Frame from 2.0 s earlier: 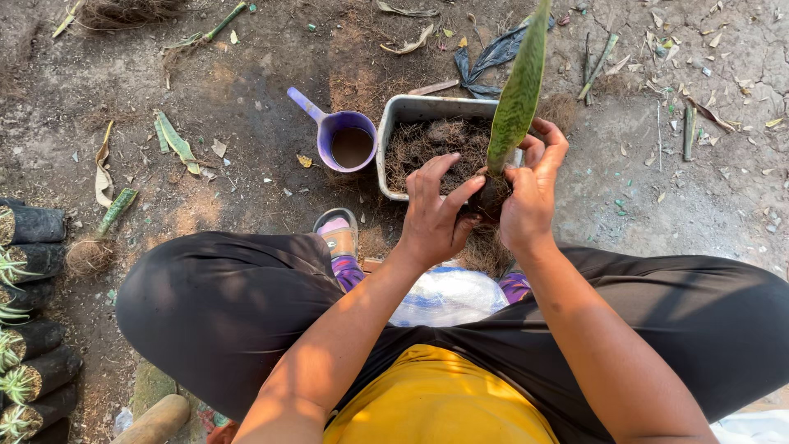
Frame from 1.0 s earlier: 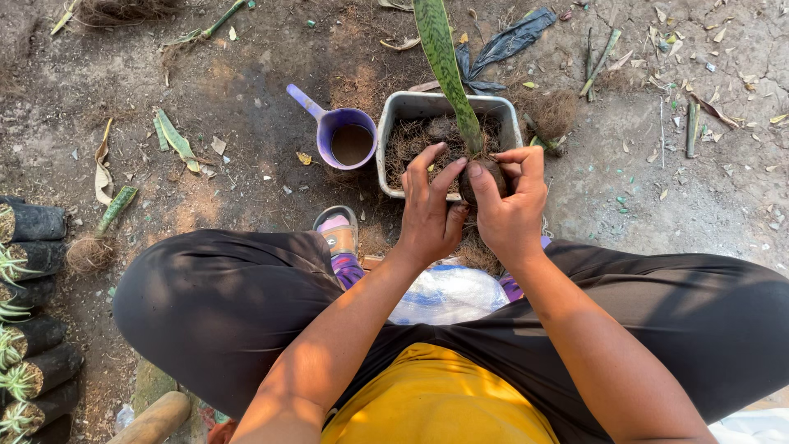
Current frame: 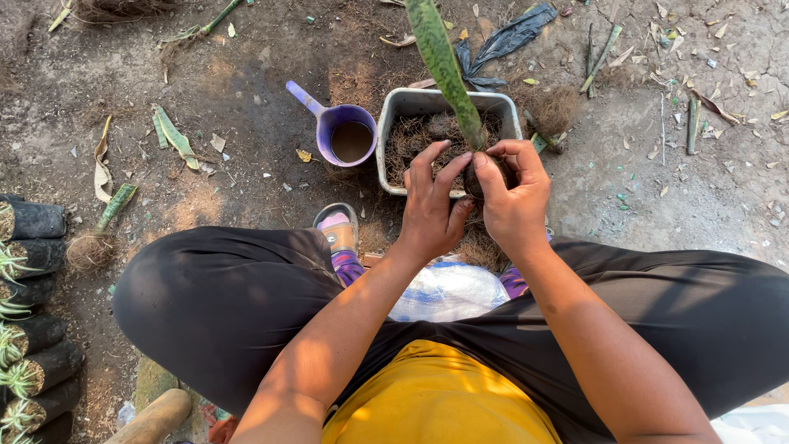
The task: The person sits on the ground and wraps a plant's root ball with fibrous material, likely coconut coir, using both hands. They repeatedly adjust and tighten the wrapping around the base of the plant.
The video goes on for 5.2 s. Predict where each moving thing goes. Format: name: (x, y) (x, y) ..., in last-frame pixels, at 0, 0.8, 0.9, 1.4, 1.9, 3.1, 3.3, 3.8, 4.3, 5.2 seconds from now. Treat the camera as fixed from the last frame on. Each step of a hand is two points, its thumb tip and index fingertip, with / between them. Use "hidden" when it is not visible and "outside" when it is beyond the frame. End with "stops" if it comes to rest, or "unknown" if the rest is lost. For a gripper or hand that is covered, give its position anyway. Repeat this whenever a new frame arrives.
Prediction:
snake plant with root ball: (488, 171) (483, 174) (485, 177) (486, 173) (487, 198) (502, 171) (504, 187) (504, 167) (497, 181) (500, 184)
left hand: (475, 194)/(464, 154) (480, 201)/(451, 150) (489, 207)/(452, 154) (486, 207)/(442, 148) (498, 227)/(437, 153) (488, 196)/(431, 134) (496, 211)/(441, 143) (494, 191)/(453, 131) (506, 212)/(460, 144) (505, 214)/(467, 144)
right hand: (480, 159)/(490, 154) (489, 152)/(481, 137) (488, 160)/(483, 150) (488, 152)/(494, 133) (478, 174)/(484, 161) (522, 134)/(494, 140) (508, 155)/(505, 159) (525, 133)/(505, 136) (493, 154)/(488, 138) (504, 142)/(501, 152)

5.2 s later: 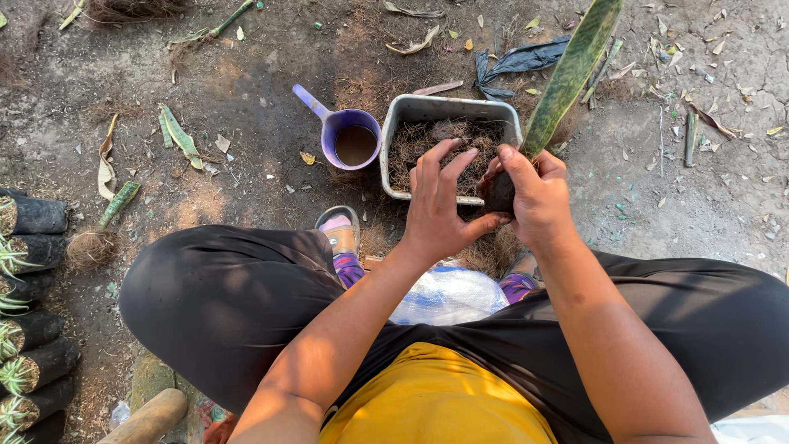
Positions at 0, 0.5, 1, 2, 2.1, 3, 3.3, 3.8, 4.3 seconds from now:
snake plant with root ball: (502, 190) (508, 187) (509, 173) (500, 183) (506, 192) (504, 191) (507, 186) (501, 185) (489, 175)
left hand: (506, 220)/(471, 150) (498, 212)/(457, 146) (493, 197)/(451, 136) (494, 203)/(444, 135) (498, 211)/(447, 137) (503, 217)/(455, 145) (502, 209)/(461, 142) (503, 213)/(458, 145) (498, 205)/(456, 141)
right hand: (507, 149)/(504, 159) (519, 165)/(511, 151) (528, 148)/(514, 141) (506, 157)/(497, 144) (508, 161)/(507, 147) (506, 172)/(508, 157) (510, 155)/(515, 146) (505, 164)/(510, 151) (506, 152)/(495, 140)

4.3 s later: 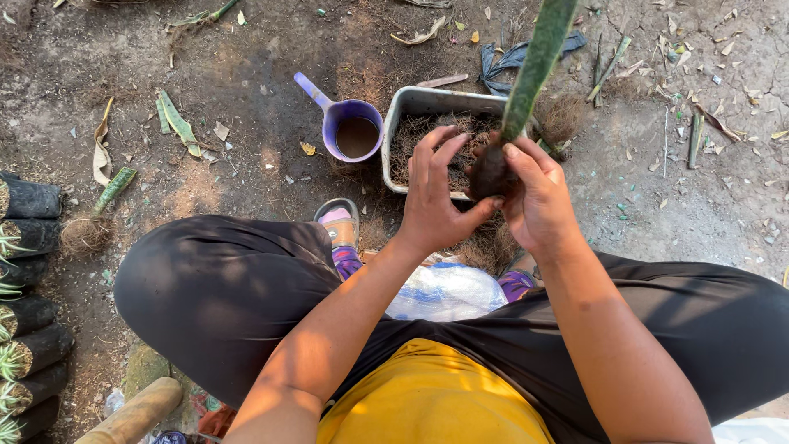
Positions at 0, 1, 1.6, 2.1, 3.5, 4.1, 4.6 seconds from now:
snake plant with root ball: (493, 171) (505, 185) (509, 185) (498, 177) (480, 179) (477, 230) (483, 208)
left hand: (501, 202)/(461, 136) (504, 208)/(458, 132) (501, 205)/(461, 133) (503, 206)/(467, 136) (456, 157)/(467, 148) (471, 223)/(491, 196) (483, 204)/(495, 166)
right hand: (511, 148)/(499, 136) (511, 163)/(512, 154) (518, 156)/(513, 144) (519, 148)/(504, 143) (519, 152)/(481, 155) (490, 187)/(469, 202) (509, 167)/(475, 174)

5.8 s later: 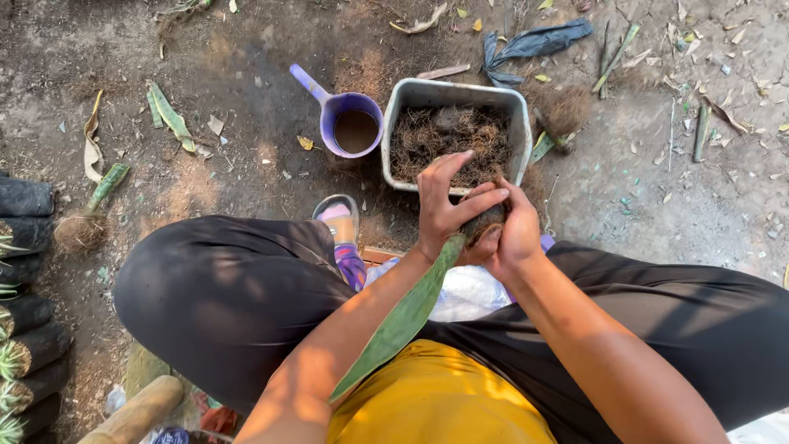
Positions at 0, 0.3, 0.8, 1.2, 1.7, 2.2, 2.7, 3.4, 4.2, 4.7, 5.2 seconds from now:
snake plant with root ball: (483, 218) (459, 194) (467, 200) (464, 201) (446, 191) (448, 186) (445, 189) (441, 179) (432, 175) (431, 172) (434, 180)
left hand: (504, 229)/(502, 191) (455, 164)/(466, 155) (469, 178)/(474, 160) (460, 172)/(456, 167) (443, 156)/(440, 151) (446, 159)/(444, 142) (442, 158)/(441, 148) (436, 156)/(438, 147) (426, 147)/(424, 138) (427, 151)/(426, 138) (432, 154)/(427, 141)
right hand: (506, 179)/(487, 190) (486, 184)/(499, 145) (503, 182)/(515, 149) (515, 182)/(524, 145) (467, 182)/(491, 148) (467, 185)/(490, 149) (463, 189)/(490, 152) (441, 202)/(486, 150) (437, 202)/(497, 144) (445, 191)/(497, 143) (431, 210)/(489, 148)

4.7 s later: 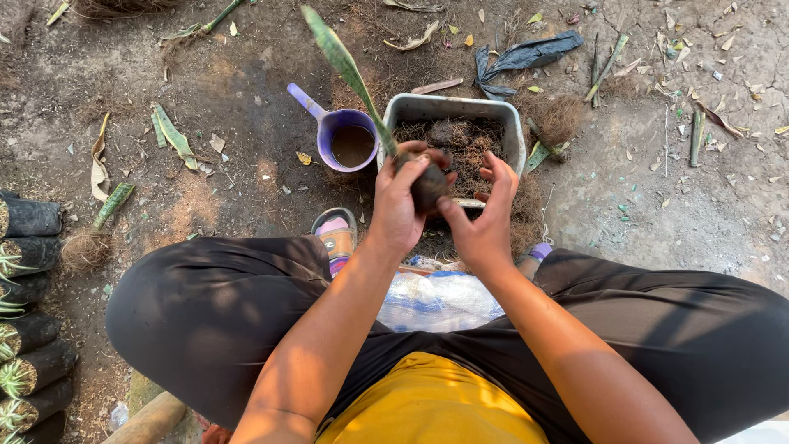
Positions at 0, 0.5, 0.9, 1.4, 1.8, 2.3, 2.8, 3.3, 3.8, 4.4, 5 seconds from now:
snake plant with root ball: (425, 184) (428, 191) (430, 176) (439, 201) (438, 191) (474, 224) (480, 249) (486, 224) (474, 220) (460, 193) (469, 184)
left hand: (421, 163)/(420, 150) (426, 166)/(420, 153) (422, 158)/(422, 144) (437, 175)/(440, 163) (439, 169)/(433, 160) (488, 220)/(474, 206) (501, 267)/(502, 237) (461, 217)/(476, 178) (473, 224)/(472, 171) (445, 188)/(444, 157) (445, 181)/(462, 153)
right hand: (439, 201)/(490, 154) (427, 221)/(482, 158) (441, 196)/(494, 153) (440, 219)/(489, 171) (485, 178)/(501, 148) (531, 163)/(471, 168) (511, 189)/(464, 211) (528, 175)/(492, 170) (504, 176)/(468, 199) (486, 188)/(470, 175) (500, 174)/(473, 167)

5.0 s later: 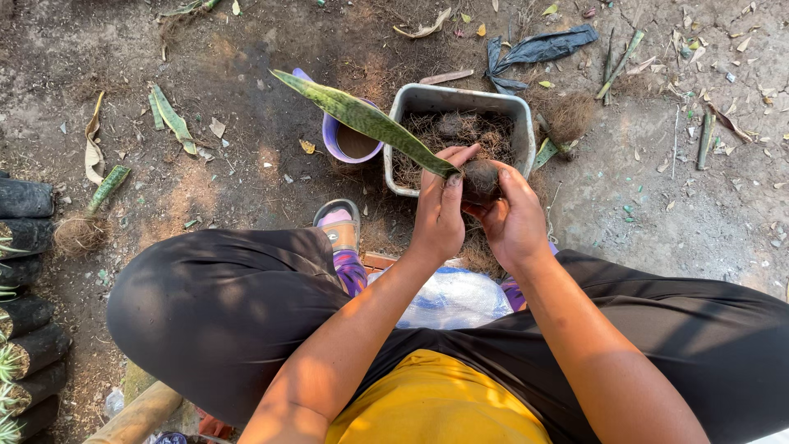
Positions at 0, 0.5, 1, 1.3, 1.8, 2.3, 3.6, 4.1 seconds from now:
snake plant with root ball: (478, 180) (491, 219) (489, 219) (485, 191) (448, 173) (446, 173) (453, 181) (447, 176)
left hand: (456, 176)/(473, 149) (497, 228)/(512, 201) (500, 229)/(513, 215) (460, 190)/(457, 154) (438, 152)/(444, 146) (440, 150)/(452, 144) (444, 161)/(451, 154) (444, 153)/(446, 145)
right hand: (510, 171)/(483, 162) (507, 177)/(489, 194) (498, 187)/(485, 192) (512, 177)/(493, 167) (457, 183)/(478, 156) (459, 188)/(465, 161) (465, 193)/(464, 165) (470, 183)/(464, 153)

